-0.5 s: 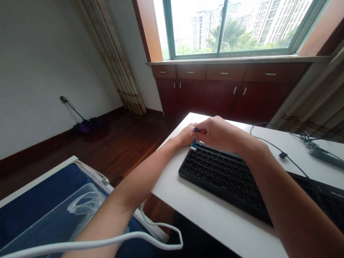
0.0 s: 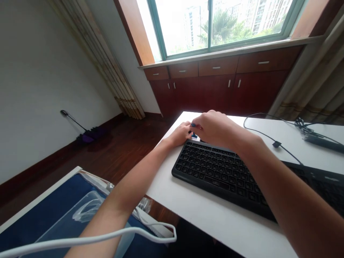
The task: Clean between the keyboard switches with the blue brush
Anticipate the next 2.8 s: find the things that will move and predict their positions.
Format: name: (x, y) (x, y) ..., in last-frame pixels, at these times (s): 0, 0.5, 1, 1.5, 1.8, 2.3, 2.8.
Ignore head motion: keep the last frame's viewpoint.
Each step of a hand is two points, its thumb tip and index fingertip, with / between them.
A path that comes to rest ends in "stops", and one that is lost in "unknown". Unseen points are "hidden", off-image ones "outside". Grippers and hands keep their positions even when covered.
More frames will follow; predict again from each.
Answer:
small blue brush with white bristles: (194, 131) (185, 142) (186, 138) (191, 130) (192, 134) (200, 133) (215, 140)
left hand: (194, 133)/(196, 131) (192, 136)/(193, 135) (190, 134)/(191, 133) (190, 128)/(191, 127) (189, 125)/(185, 129) (191, 138)/(180, 141) (193, 139)/(183, 138)
right hand: (193, 128)/(200, 135) (185, 138)/(190, 143) (186, 132)/(191, 139) (191, 125)/(196, 131) (190, 130)/(195, 135) (199, 130)/(205, 135) (211, 137)/(222, 140)

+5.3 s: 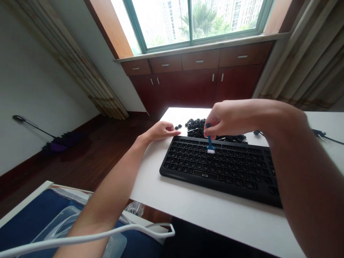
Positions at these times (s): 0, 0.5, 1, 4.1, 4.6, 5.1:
small blue brush with white bristles: (209, 138) (211, 134) (213, 131) (220, 133) (218, 133) (215, 132)

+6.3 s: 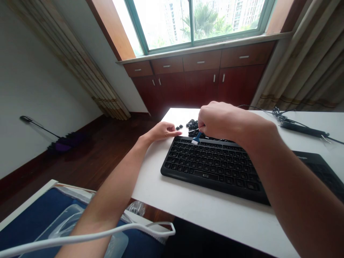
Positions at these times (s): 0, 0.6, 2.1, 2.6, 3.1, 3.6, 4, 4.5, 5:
small blue brush with white bristles: hidden (194, 139) (186, 136) (190, 139) (198, 141) (204, 139) (197, 143) (184, 144) (170, 140)

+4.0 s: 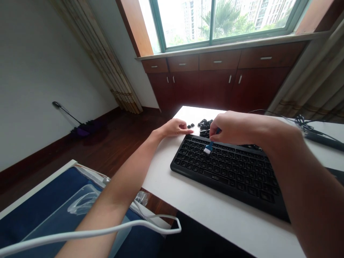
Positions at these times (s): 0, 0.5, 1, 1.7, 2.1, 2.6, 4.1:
small blue brush with white bristles: (211, 143) (198, 142) (185, 137) (182, 140) (182, 141) (181, 137) (183, 136)
left hand: (192, 133)/(184, 132) (191, 133)/(183, 133) (188, 133)/(182, 133) (185, 133)/(181, 132) stops
right hand: (216, 138)/(220, 140) (203, 135)/(208, 141) (188, 133)/(191, 137) (186, 137)/(186, 141) (187, 141)/(180, 145) (178, 135)/(184, 143) (182, 131)/(188, 137)

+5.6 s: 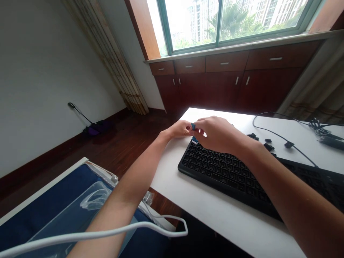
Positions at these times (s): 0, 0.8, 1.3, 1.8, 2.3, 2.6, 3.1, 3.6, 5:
small blue brush with white bristles: (194, 135) (199, 143) (205, 140) (201, 141) (201, 141) (201, 141) (201, 141) (201, 141) (209, 130)
left hand: (193, 134)/(189, 134) (194, 135)/(189, 134) (198, 135)/(190, 134) (195, 135)/(189, 133) (195, 135)/(188, 133) (194, 135)/(190, 133) (195, 135)/(189, 133) (195, 135)/(188, 133) (200, 135)/(190, 134)
right hand: (194, 131)/(198, 136) (197, 138)/(204, 141) (210, 135)/(213, 139) (202, 135)/(213, 142) (203, 135)/(208, 141) (201, 136)/(207, 142) (202, 137)/(206, 141) (202, 138)/(205, 141) (210, 128)/(212, 132)

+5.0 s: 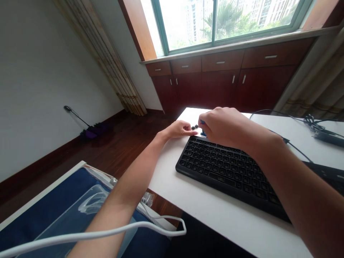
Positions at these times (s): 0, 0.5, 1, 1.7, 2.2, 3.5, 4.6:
small blue brush with white bristles: (204, 130) (203, 131) (206, 134) (198, 131) (198, 127) (207, 134) (188, 142)
right hand: (205, 128)/(207, 132) (205, 128)/(204, 130) (207, 130)/(209, 134) (199, 128)/(199, 132) (202, 126)/(201, 131) (208, 131)/(215, 136) (190, 137)/(196, 141)

